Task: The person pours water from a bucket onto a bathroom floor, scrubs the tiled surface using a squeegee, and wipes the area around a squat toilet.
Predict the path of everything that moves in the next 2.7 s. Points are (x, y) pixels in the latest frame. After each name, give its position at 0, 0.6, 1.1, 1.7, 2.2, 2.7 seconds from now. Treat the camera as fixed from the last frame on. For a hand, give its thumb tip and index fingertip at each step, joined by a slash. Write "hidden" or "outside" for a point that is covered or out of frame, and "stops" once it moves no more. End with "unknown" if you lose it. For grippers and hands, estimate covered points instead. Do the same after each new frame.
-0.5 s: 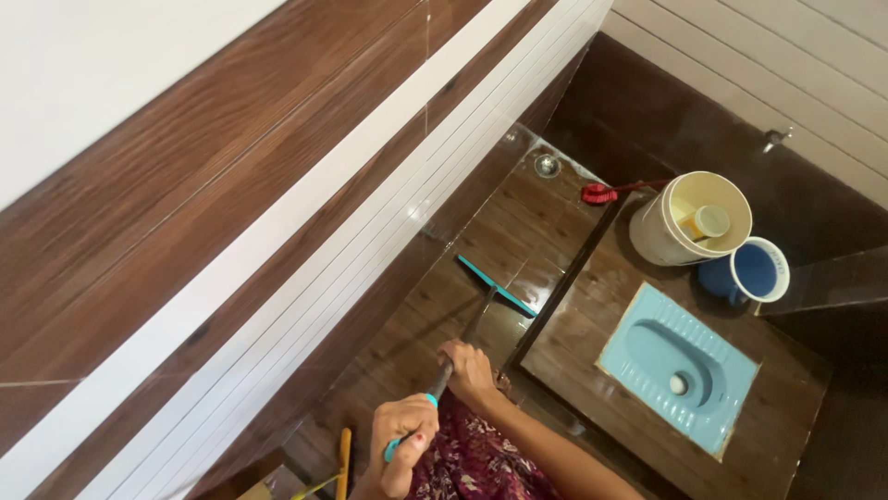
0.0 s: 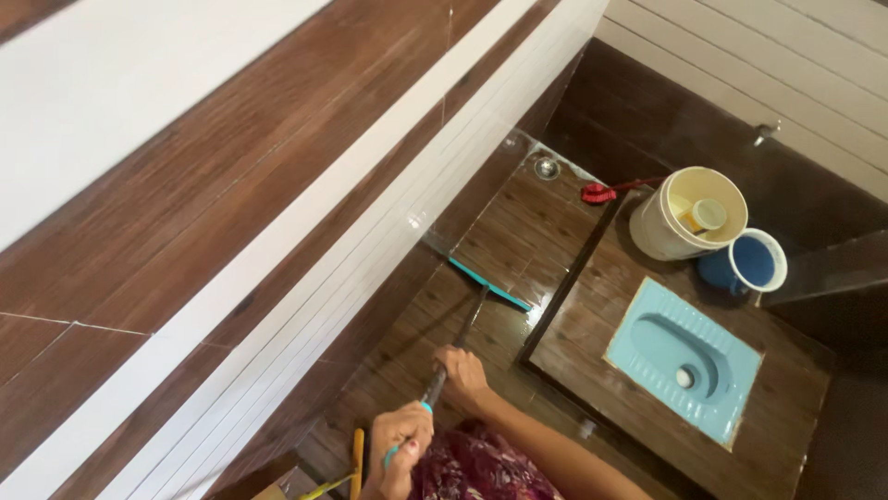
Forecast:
teal floor squeegee with long metal handle: (461, 337) (494, 326) (467, 338) (343, 494) outside outside
left hand: (416, 441)/(407, 449) (481, 416)/(469, 426) (439, 383)/(436, 397) outside outside outside
right hand: (440, 367)/(438, 357) (482, 356)/(473, 340) (462, 340)/(458, 329) (348, 460)/(360, 461) (323, 496)/(333, 493) outside

